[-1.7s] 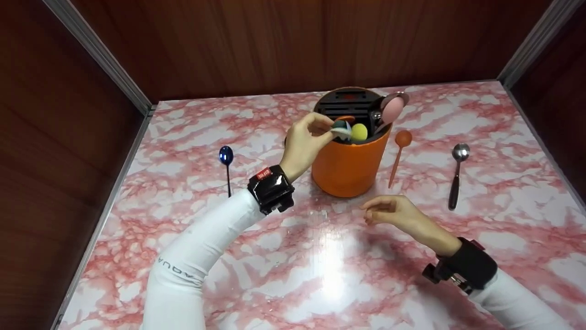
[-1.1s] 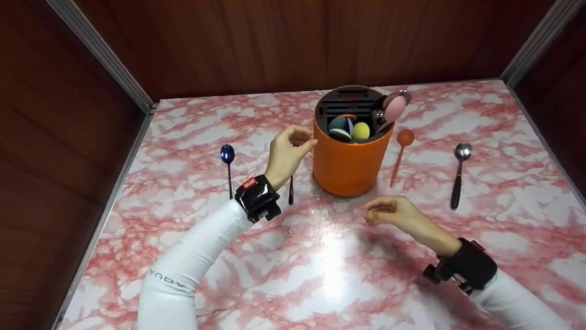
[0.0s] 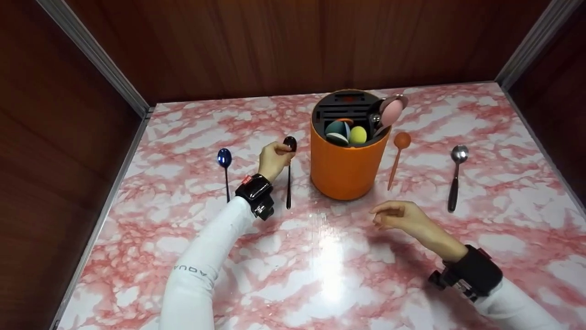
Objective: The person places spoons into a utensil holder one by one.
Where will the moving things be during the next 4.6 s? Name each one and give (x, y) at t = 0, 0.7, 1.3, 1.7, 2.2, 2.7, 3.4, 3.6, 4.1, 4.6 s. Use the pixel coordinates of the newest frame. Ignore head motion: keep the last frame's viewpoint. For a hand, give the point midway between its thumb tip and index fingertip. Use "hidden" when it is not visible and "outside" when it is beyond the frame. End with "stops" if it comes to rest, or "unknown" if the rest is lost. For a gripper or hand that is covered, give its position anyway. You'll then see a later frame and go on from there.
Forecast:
long black metal spoon: (289, 172) (289, 172) (289, 172) (289, 172) (291, 176) (290, 181) (299, 189) (304, 195) (314, 202) (320, 206)
left hand: (297, 149) (293, 158) (293, 163) (292, 163) (294, 169) (296, 174) (304, 181) (307, 185) (315, 192) (321, 197)
right hand: (377, 214) (382, 215) (386, 217) (387, 217) (384, 218) (381, 219) (374, 220) (373, 221) (369, 222) (361, 224)

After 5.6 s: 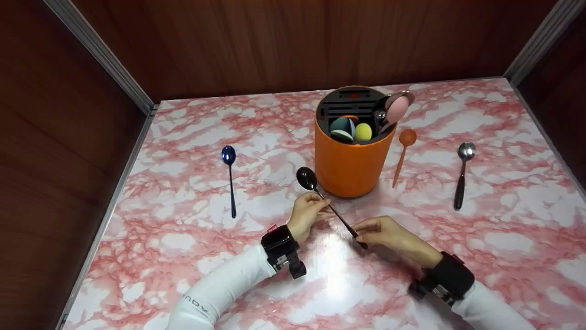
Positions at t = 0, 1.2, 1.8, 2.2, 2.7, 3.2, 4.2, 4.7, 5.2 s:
long black metal spoon: (331, 207) (333, 195) (333, 185) (332, 181) (331, 176) (330, 170) (321, 150) (308, 124) (292, 89)
left hand: (332, 198) (333, 186) (334, 177) (334, 173) (332, 168) (332, 162) (325, 145) (309, 117) (292, 84)
right hand: (358, 231) (361, 221) (363, 212) (364, 208) (363, 204) (362, 200) (373, 200) (381, 206) (384, 207)

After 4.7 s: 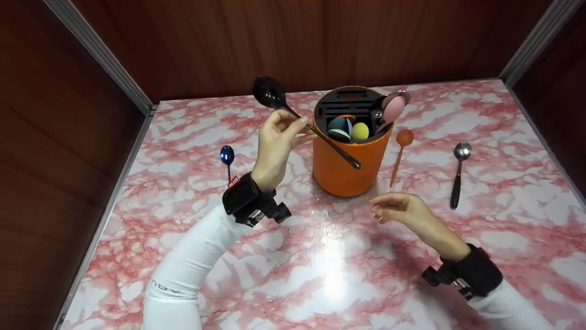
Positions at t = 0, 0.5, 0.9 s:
long black metal spoon: (306, 123) (290, 89) (279, 73)
left hand: (307, 116) (290, 83) (284, 70)

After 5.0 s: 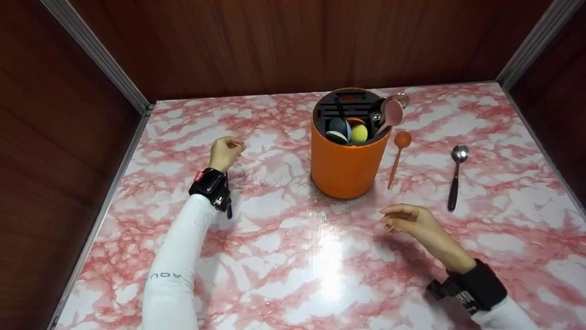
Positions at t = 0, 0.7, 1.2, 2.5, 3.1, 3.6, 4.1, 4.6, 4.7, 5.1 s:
long blue metal spoon: (227, 185) (227, 185) (227, 185) (234, 182) (235, 182) (245, 182) (270, 179) (286, 187) (291, 191) (303, 199)
left hand: (248, 142) (238, 154) (231, 161) (233, 168) (233, 168) (246, 170) (267, 168) (284, 176) (289, 179) (301, 185)
right hand: (389, 212) (390, 212) (390, 212) (393, 214) (392, 214) (387, 214) (379, 213) (369, 213) (365, 214) (355, 219)

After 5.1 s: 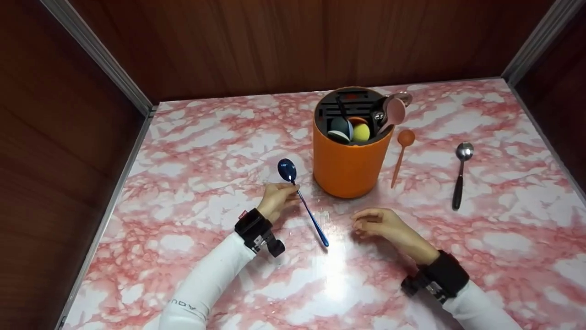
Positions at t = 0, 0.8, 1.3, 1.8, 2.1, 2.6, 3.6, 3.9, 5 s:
long blue metal spoon: (303, 201) (323, 208) (327, 209) (328, 208) (328, 206) (331, 200) (331, 173) (330, 163) (328, 130)
left hand: (304, 185) (322, 192) (326, 192) (327, 189) (326, 187) (328, 180) (326, 153) (325, 143) (321, 109)
right hand: (358, 219) (345, 230) (346, 235) (350, 234) (351, 233) (353, 228) (357, 202) (356, 194) (358, 158)

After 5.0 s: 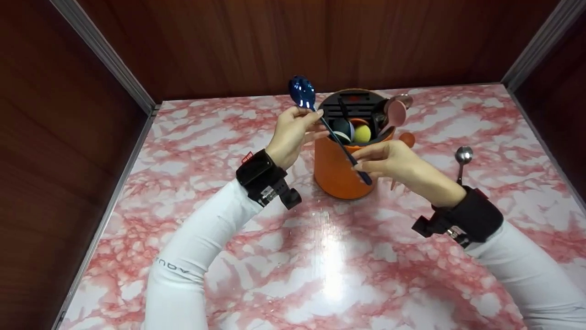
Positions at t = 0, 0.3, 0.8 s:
long blue metal spoon: (330, 130) (327, 120) (307, 98)
left hand: (323, 109) (319, 100) (299, 82)
right hand: (359, 159) (364, 156) (372, 166)

